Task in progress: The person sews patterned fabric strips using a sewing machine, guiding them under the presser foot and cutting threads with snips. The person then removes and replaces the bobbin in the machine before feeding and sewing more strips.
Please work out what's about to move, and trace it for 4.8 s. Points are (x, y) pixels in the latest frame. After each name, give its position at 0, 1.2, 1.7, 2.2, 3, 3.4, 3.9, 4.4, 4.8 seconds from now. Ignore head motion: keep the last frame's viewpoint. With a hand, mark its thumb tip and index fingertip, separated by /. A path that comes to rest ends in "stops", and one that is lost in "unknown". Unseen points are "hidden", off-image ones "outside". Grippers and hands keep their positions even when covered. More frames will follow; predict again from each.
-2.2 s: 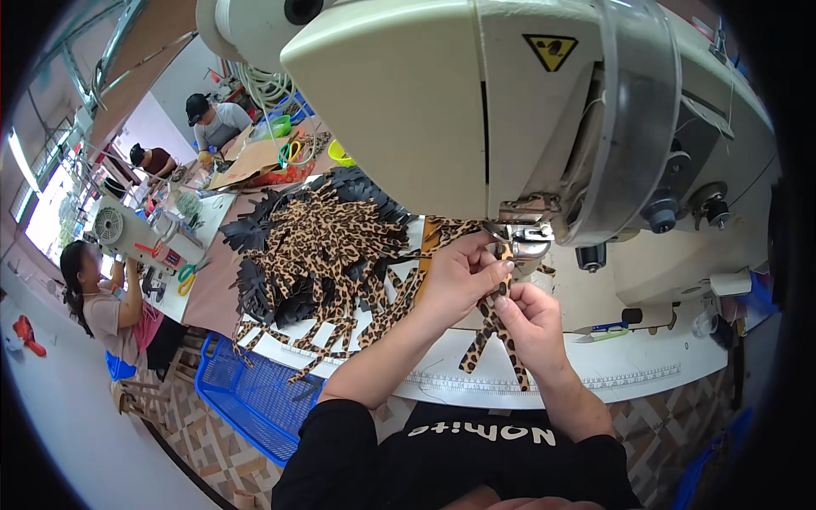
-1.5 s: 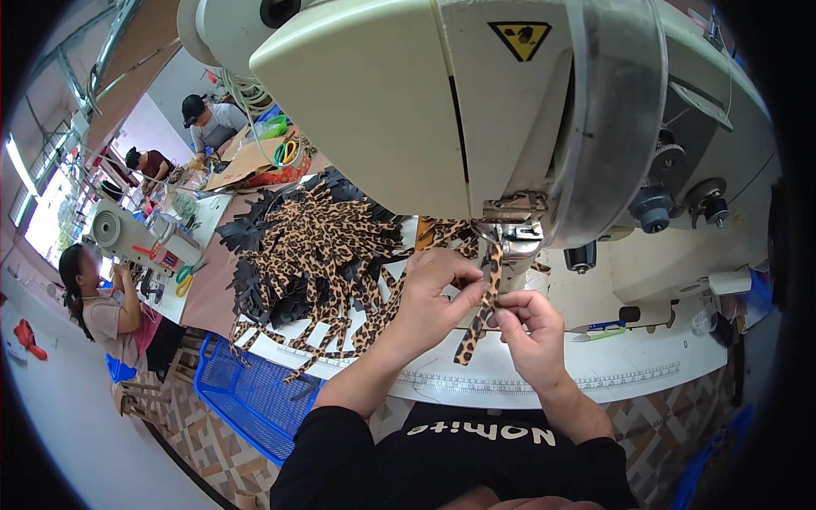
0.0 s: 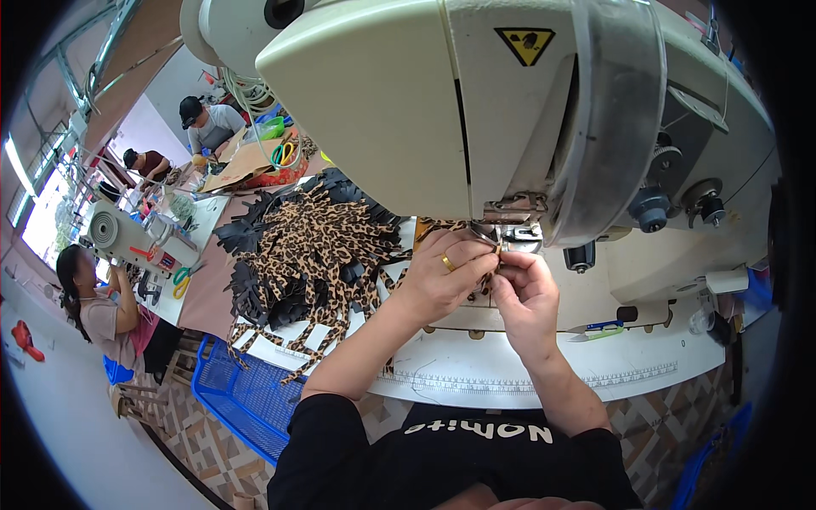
leopard-print crossed fabric strip: (491, 264) (462, 299) (488, 309) (498, 288) (500, 261) (494, 256) (459, 236) (474, 300) (476, 296)
left hand: (481, 275)/(493, 260) (479, 276)/(481, 267) (497, 255)/(492, 248) (497, 269)/(491, 262) (488, 279)/(499, 268) (485, 269)/(494, 256) (479, 231)/(485, 205) (488, 274)/(481, 263) (487, 249)/(474, 244)
right hand: (494, 280)/(500, 256) (481, 319)/(486, 291) (502, 311)/(505, 296) (514, 280)/(515, 268) (508, 281)/(507, 258) (498, 284)/(503, 252) (503, 304)/(505, 274) (487, 316)/(489, 293) (498, 316)/(497, 292)

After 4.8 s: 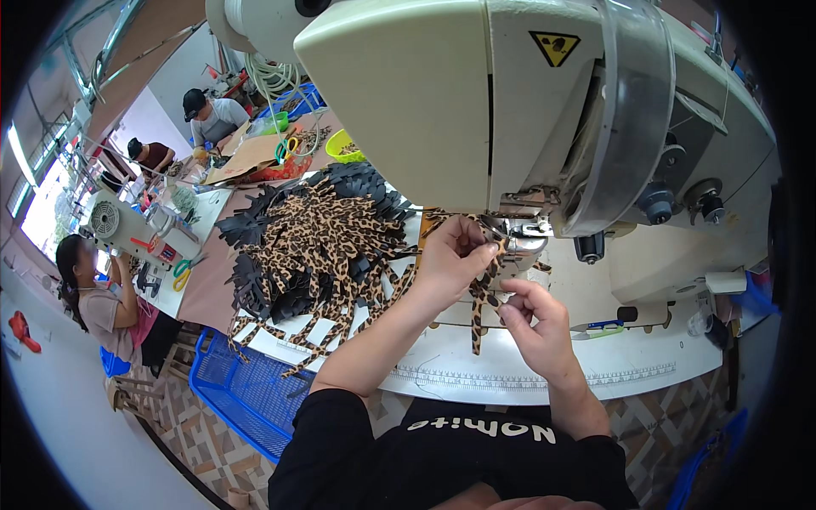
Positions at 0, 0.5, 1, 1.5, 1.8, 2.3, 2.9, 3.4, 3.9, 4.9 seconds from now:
leopard-print crossed fabric strip: (482, 291) (488, 292) (478, 301) (493, 293) (503, 279) (505, 255) (505, 249) (474, 243) (469, 243) (490, 291)
left hand: (494, 245)/(481, 240) (493, 245)/(473, 245) (484, 256)/(460, 260) (498, 244)/(473, 249) (497, 246)/(479, 250) (493, 272)/(493, 268) (491, 272)/(498, 259) (485, 246)/(489, 234) (483, 217)/(487, 203) (501, 267)/(496, 247)

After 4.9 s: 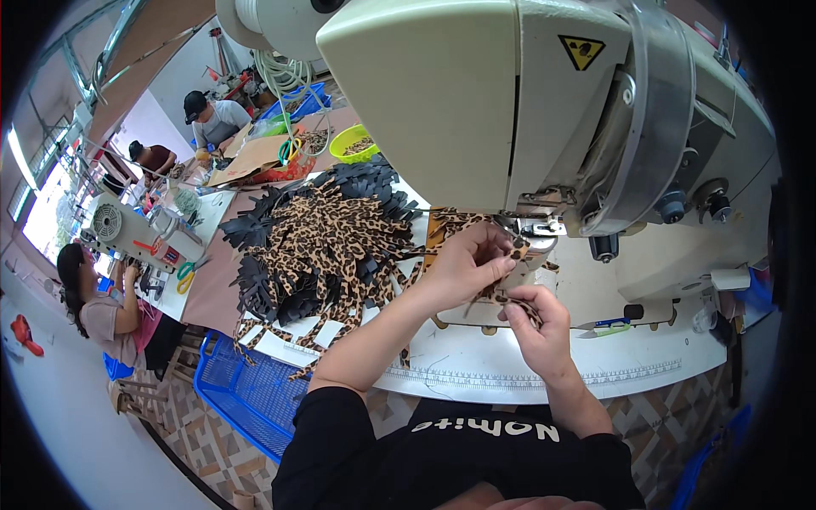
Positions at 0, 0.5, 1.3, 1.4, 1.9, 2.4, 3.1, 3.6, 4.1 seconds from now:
leopard-print crossed fabric strip: (500, 291) (511, 289) (511, 288) (511, 288) (516, 274) (531, 251) (532, 248) (523, 276) (514, 261)
left hand: (511, 266)/(506, 246) (511, 248)/(500, 238) (510, 249)/(488, 243) (510, 251)/(487, 247) (511, 246)/(493, 238) (521, 265)/(516, 259) (509, 266)/(518, 250) (515, 283)/(526, 266) (506, 267)/(514, 256)
right hand: (510, 309)/(509, 298) (549, 284)/(545, 277) (551, 280)/(546, 271) (551, 280)/(546, 272) (558, 270)/(551, 261) (565, 252)/(559, 245) (561, 258)/(553, 248) (526, 288)/(528, 277) (517, 283)/(520, 265)

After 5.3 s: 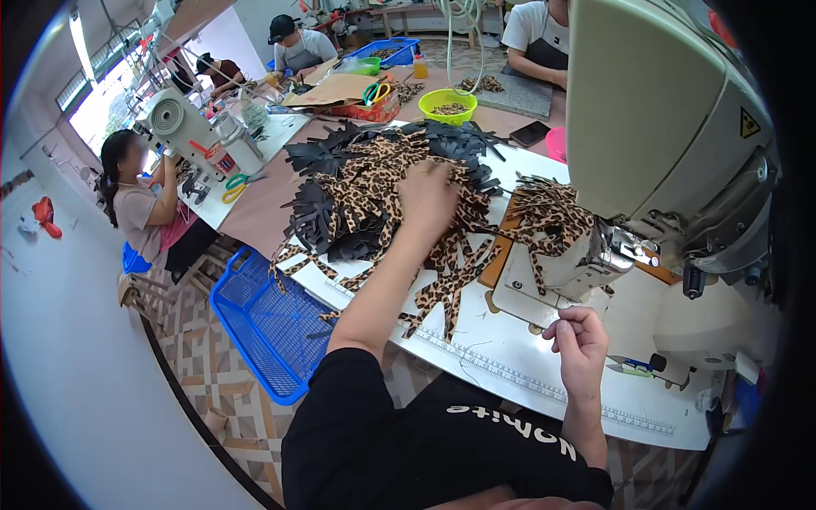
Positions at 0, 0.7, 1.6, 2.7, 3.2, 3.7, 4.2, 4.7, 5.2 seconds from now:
leopard-print crossed fabric strip: (449, 283) (453, 295) (588, 319) (597, 301) (622, 264) (615, 264) (618, 262) (591, 230) (563, 307)
left hand: (457, 186)/(448, 166) (491, 266)/(494, 247) (587, 264)/(585, 246) (576, 290)/(578, 283) (581, 256)/(583, 247) (569, 280)/(588, 268) (578, 268)/(593, 258) (579, 242)/(591, 229) (570, 281)/(570, 272)
right hand: (562, 323)/(560, 316) (535, 333)/(533, 329) (584, 290)/(594, 278) (581, 317)/(585, 304) (608, 283)/(608, 271) (580, 291)/(592, 270) (589, 279)/(597, 262) (584, 301)/(590, 282) (564, 320)/(573, 300)

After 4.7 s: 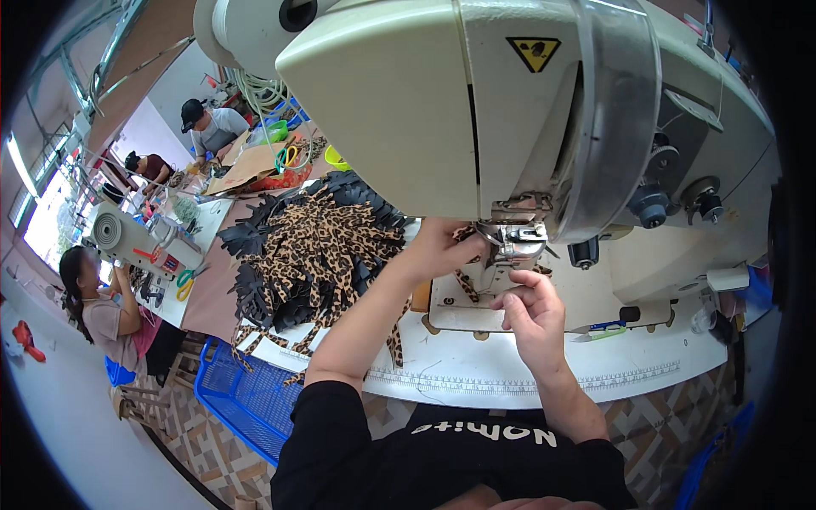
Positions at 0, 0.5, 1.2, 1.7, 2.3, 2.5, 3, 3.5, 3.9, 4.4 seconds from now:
leopard-print crossed fabric strip: (464, 237) (458, 319) (501, 296) (508, 261) (500, 272) (497, 263) (464, 237) (472, 319) (491, 298) (508, 270)
left hand: (485, 242)/(493, 226) (485, 283)/(484, 275) (504, 265)/(495, 259) (496, 261)/(491, 255) (494, 281)/(503, 265) (487, 274)/(497, 259) (481, 243)/(487, 229) (492, 288)/(494, 280) (501, 257)/(497, 252) (496, 259)/(491, 253)
right hand: (508, 296)/(510, 276) (495, 321)/(497, 299) (529, 297)/(530, 291) (544, 260)/(542, 257) (508, 281)/(511, 271) (506, 275)/(507, 263) (511, 292)/(510, 282) (493, 322)/(495, 302) (514, 330)/(512, 310) (541, 287)/(534, 271)

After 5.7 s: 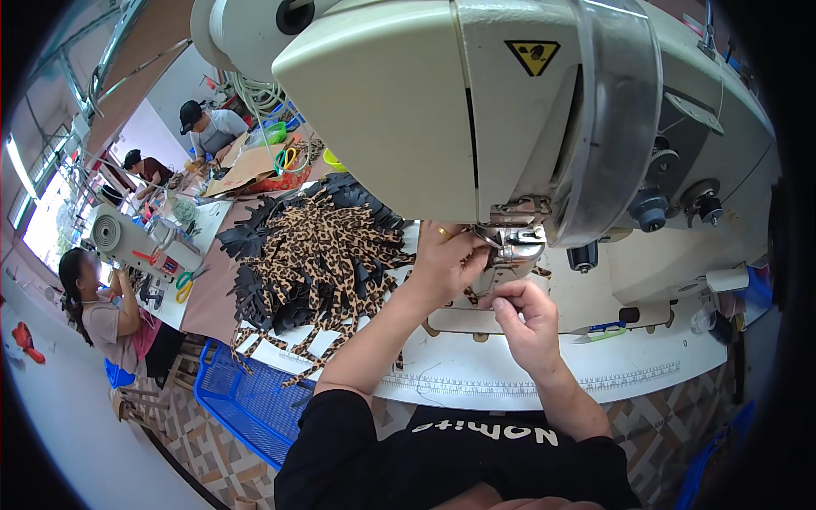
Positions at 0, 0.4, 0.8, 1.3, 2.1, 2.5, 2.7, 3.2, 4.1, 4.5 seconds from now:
leopard-print crossed fabric strip: (468, 258) (465, 277) (477, 304) (501, 288) (486, 303) (478, 296) (478, 296) (489, 298) (486, 289) (486, 289)
thread snips: (603, 333) (603, 333) (603, 333) (603, 333) (603, 333) (603, 333) (603, 333) (562, 343) (589, 289) (572, 286)
metal bobbin cover: (524, 249) (524, 249) (524, 249) (524, 249) (524, 249) (524, 249) (524, 249) (524, 249) (554, 262) (549, 265)
left hand: (481, 249)/(485, 239) (480, 255)/(489, 239) (487, 279)/(490, 271) (501, 269)/(501, 261) (472, 310)/(475, 306) (463, 335)/(461, 323) (463, 338)/(461, 326) (492, 314)/(487, 296) (477, 318)/(475, 306) (517, 297)/(520, 278)
right hand: (499, 302)/(497, 296) (497, 307)/(495, 297) (494, 322)/(503, 304) (533, 292)/(535, 285) (555, 242)/(568, 226) (604, 322)/(609, 304) (600, 343)/(601, 330) (594, 334)/(592, 325) (566, 269)/(572, 240) (575, 276)/(573, 255)

